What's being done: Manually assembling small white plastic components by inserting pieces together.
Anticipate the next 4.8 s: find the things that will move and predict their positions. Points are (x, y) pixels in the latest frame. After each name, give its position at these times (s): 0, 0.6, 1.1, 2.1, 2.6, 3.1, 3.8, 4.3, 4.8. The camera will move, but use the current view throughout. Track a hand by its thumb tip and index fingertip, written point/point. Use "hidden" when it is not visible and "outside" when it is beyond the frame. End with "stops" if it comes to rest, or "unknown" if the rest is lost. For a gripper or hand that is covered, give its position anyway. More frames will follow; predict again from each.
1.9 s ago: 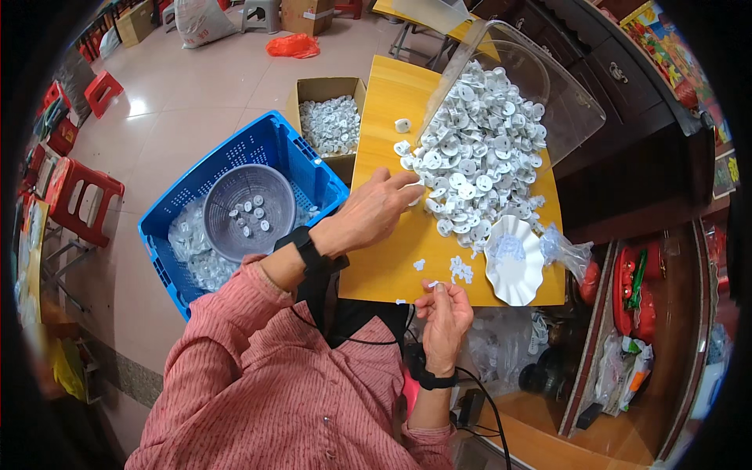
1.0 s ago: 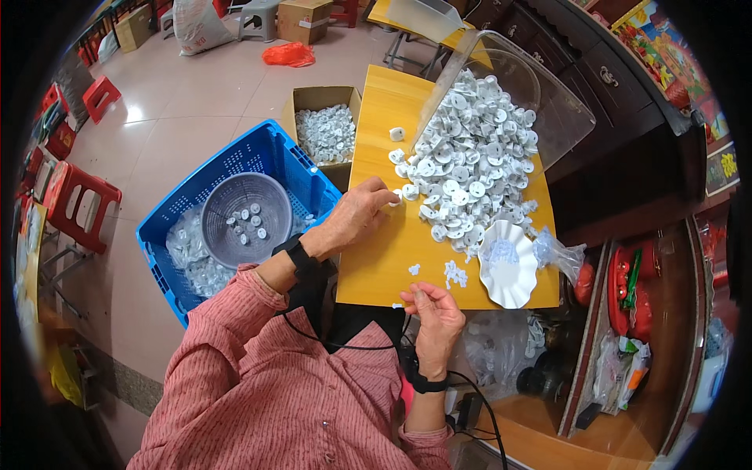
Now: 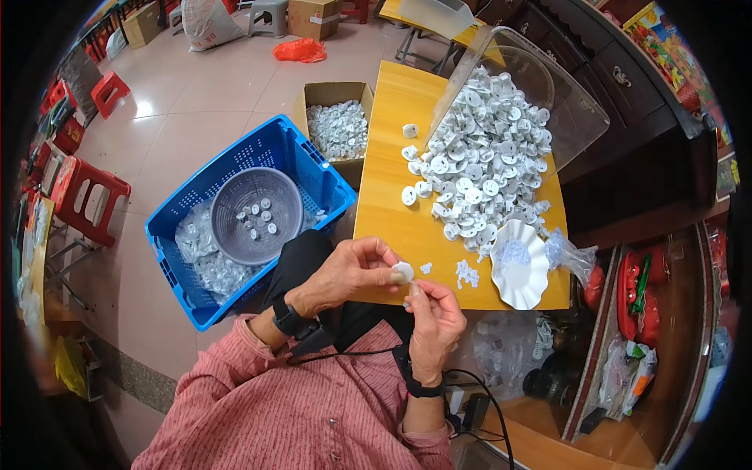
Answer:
white round plastic disc: (402, 273) (396, 279) (393, 281) (384, 280) (365, 265) (268, 216) (263, 243) stops
white round plastic disc: (409, 196) (409, 196) (409, 196) (409, 196) (409, 196) (409, 196) (411, 208) (396, 267) (393, 277)
tiny white plastic insert: hidden hidden hidden hidden hidden (405, 304) (409, 295) (412, 288) (406, 284)
left hand: (397, 276)/(394, 269) (389, 292)/(395, 266) (391, 297)/(395, 270) (384, 298)/(384, 276) (366, 281)/(367, 259) (275, 222)/(263, 210) (401, 209)/(403, 201) (397, 267)/(392, 260) (390, 281)/(402, 267)
right hand: (416, 287)/(417, 284) (405, 289)/(409, 288) (403, 290)/(406, 290) (394, 290)/(398, 290) (414, 287)/(414, 287) (410, 310)/(413, 300) (415, 299)/(418, 294) (413, 291)/(415, 288) (409, 285)/(412, 283)

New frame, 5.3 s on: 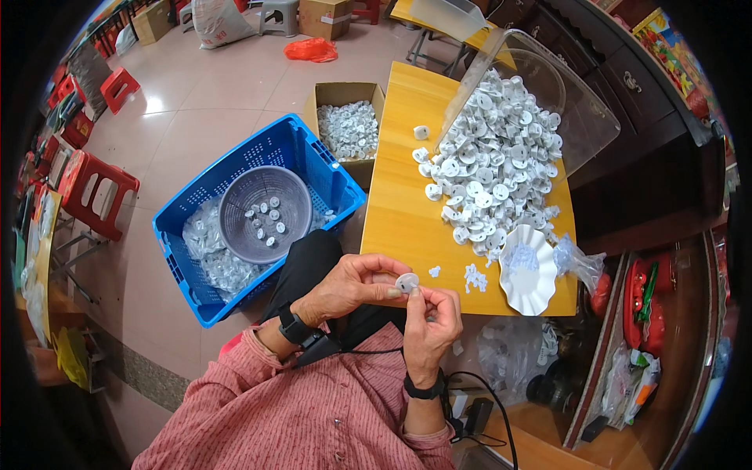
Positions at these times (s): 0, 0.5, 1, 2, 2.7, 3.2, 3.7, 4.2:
white round plastic disc: (407, 283) (408, 284) (407, 282) (373, 255) hidden hidden hidden hidden
white round plastic disc: (434, 192) (434, 192) (434, 192) (434, 192) (434, 192) (434, 192) (422, 202) (419, 245)
white round plastic disc: (421, 133) (421, 133) (421, 133) (421, 133) (421, 133) (422, 158) (423, 185) (426, 220)
left hand: (396, 290)/(409, 273) (399, 296)/(407, 278) (400, 297)/(403, 280) (370, 268)/(370, 252) (337, 181)/(332, 171) (413, 147)/(429, 131) (413, 204)/(422, 193) (412, 255)/(422, 235)
right hand: (415, 291)/(420, 293) (415, 291)/(420, 295) (411, 289)/(414, 294) (422, 292)/(423, 294) (437, 289)/(435, 272) (450, 289)/(454, 281) (446, 296)/(449, 278) (447, 301)/(453, 288)

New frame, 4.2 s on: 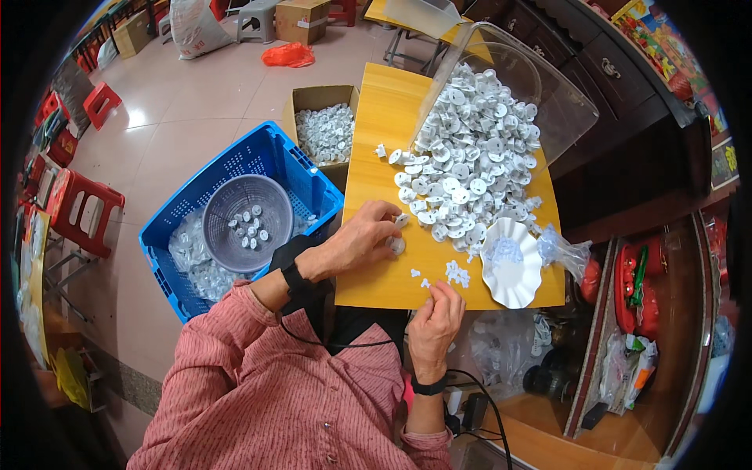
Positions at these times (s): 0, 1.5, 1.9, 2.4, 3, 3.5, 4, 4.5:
white round plastic disc: (396, 246) (387, 264) (385, 276) (383, 282) (382, 285) stops
tiny white plastic insert: (425, 283) (420, 293) (417, 297) (410, 296) (396, 294) hidden hidden hidden
left hand: (392, 256)/(401, 235) (385, 267)/(392, 255) (376, 269)/(389, 261) (370, 273)/(388, 268) (372, 279)/(387, 273) (381, 289)/(391, 281) stops
right hand: (431, 300)/(435, 286) (422, 314)/(426, 302) (424, 310)/(430, 309) (412, 301)/(416, 299) (394, 298)/(402, 295) (394, 299)/(399, 297) (389, 301)/(395, 296) (384, 297)/(390, 295)

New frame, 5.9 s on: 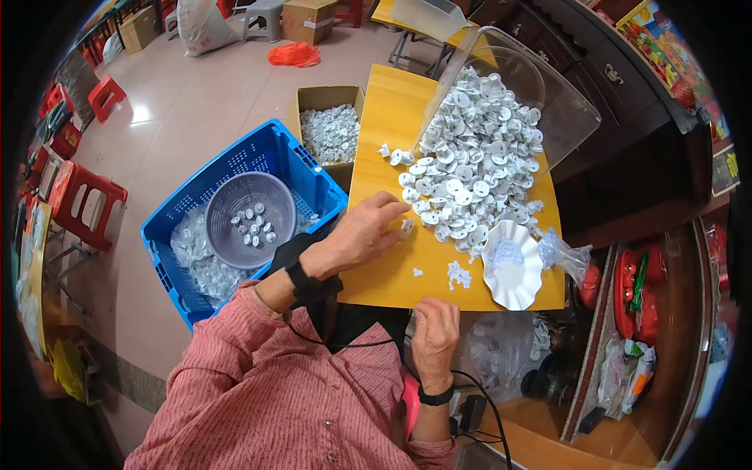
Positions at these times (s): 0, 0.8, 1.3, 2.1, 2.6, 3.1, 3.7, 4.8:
white round plastic disc: (407, 227) (391, 271) (382, 278) (378, 282) (373, 278) (373, 281) hidden hidden
left hand: (401, 232)/(406, 209) (385, 273)/(399, 260) (373, 282)/(389, 264) (378, 297)/(392, 276) (371, 290)/(384, 273) (373, 293)/(385, 274) (278, 231)/(272, 220) (375, 191)/(378, 187)
right hand: (418, 312)/(421, 305) (411, 294)/(412, 281) (396, 292)/(410, 275) (392, 291)/(398, 275) (385, 291)/(401, 270) (383, 292)/(397, 276) (425, 290)/(427, 280) (427, 292)/(432, 288)

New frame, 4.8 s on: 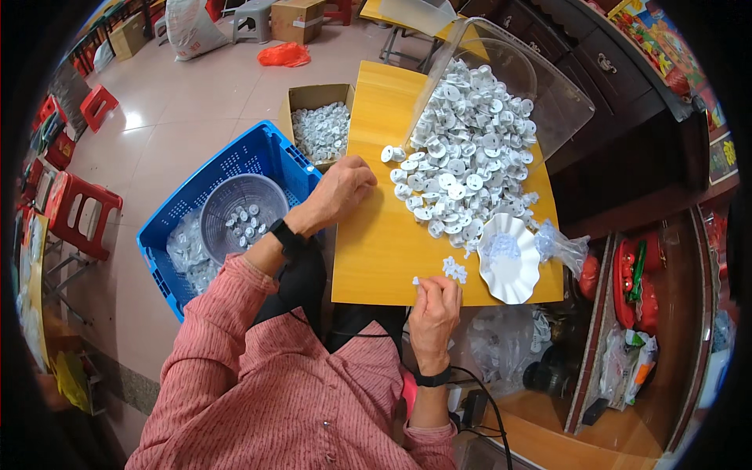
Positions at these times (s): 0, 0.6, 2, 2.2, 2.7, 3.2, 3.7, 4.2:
white round plastic disc: hidden (366, 251) (341, 265) stops
tiny white plastic insert: (416, 281) (416, 281) (416, 281) (409, 275) (385, 273) (385, 273) (376, 277) hidden
left hand: (366, 188)/(369, 184) (373, 266)/(369, 244) (352, 275)/(355, 258) stops
right hand: (423, 288)/(427, 284) (423, 297)/(422, 277) (418, 289)/(420, 284) (412, 282)/(414, 274) (401, 283)/(399, 272) (395, 289)/(397, 282) (355, 298)/(374, 279) (360, 307)/(362, 301)

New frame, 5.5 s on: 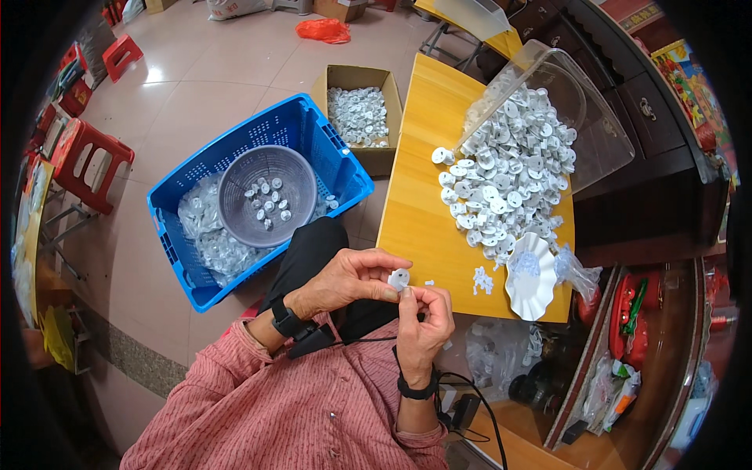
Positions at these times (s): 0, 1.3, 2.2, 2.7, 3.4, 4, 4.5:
white round plastic disc: (398, 280) (391, 281) (317, 207) hidden hidden hidden hidden
white round plastic disc: (439, 155) (439, 155) (439, 155) (439, 155) (427, 210) (413, 266) (412, 269)
left hand: (394, 293)/(409, 265) (387, 301)/(403, 272) (318, 213)/(320, 201) (376, 176)/(370, 160) (426, 192)/(435, 180) (410, 273)/(423, 255) (401, 271)/(413, 255)
right hand: (407, 290)/(412, 294) (400, 290)/(403, 294) (441, 296)/(445, 287) (416, 310)/(430, 286) (424, 305)/(429, 302) (430, 294)/(430, 289) (426, 287)/(425, 276)

